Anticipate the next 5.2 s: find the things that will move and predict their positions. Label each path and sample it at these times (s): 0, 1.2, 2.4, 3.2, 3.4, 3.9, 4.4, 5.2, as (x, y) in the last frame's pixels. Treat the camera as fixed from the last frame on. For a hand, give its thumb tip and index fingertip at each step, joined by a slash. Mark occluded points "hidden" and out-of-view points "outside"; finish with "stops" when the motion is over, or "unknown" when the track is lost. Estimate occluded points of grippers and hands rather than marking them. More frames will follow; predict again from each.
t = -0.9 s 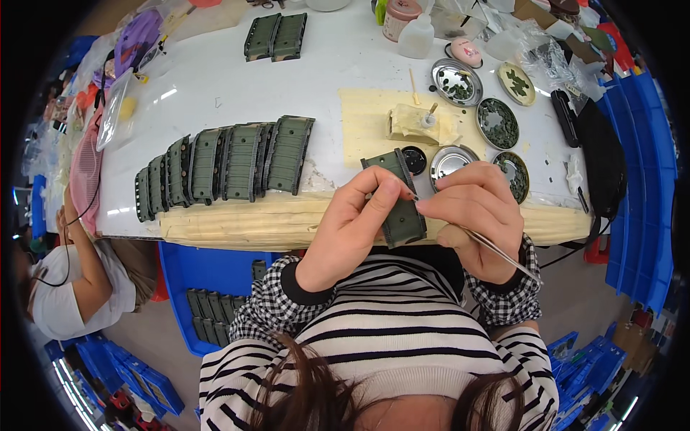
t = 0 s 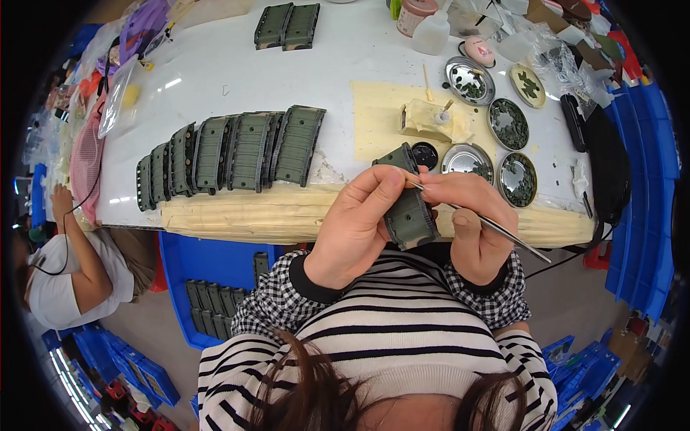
green camouflage model panel: (405, 198) (368, 162) (381, 169) (382, 170) (383, 170) (395, 191) (388, 197) (385, 231)
metal tweezers: (480, 220) (485, 229) (469, 240) (476, 242) (476, 242) (454, 204) (450, 212) (554, 218)
left hand: (388, 172)/(409, 176) (354, 163)/(344, 117) (363, 168)/(364, 124) unknown
right hand: (442, 206)/(431, 185) (449, 217)/(431, 205) (422, 232)/(416, 211) (425, 239)/(420, 216) (430, 239)/(424, 213) (422, 205)/(417, 169) (406, 202)/(410, 175) (545, 160)/(533, 134)

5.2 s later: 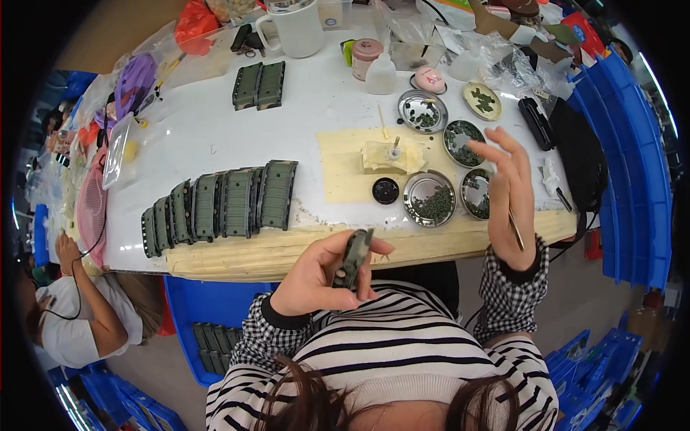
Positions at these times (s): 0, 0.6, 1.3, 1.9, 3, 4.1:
green camouflage model panel: (354, 260) (354, 236) (355, 240) (361, 260) (366, 254) (364, 246)
metal tweezers: (512, 221) (474, 141) (440, 237) (407, 294) (424, 273) (499, 209)
left hand: (357, 310)/(379, 235) (361, 238)/(358, 215) (361, 239)/(362, 212) (359, 246)/(368, 251) (371, 264)/(334, 199) (367, 253)/(375, 243)
right hand: (493, 169)/(479, 148) (467, 142)/(469, 136) (388, 233)/(385, 220) (392, 262)/(374, 244) (409, 250)/(388, 224) (482, 199)/(486, 196)

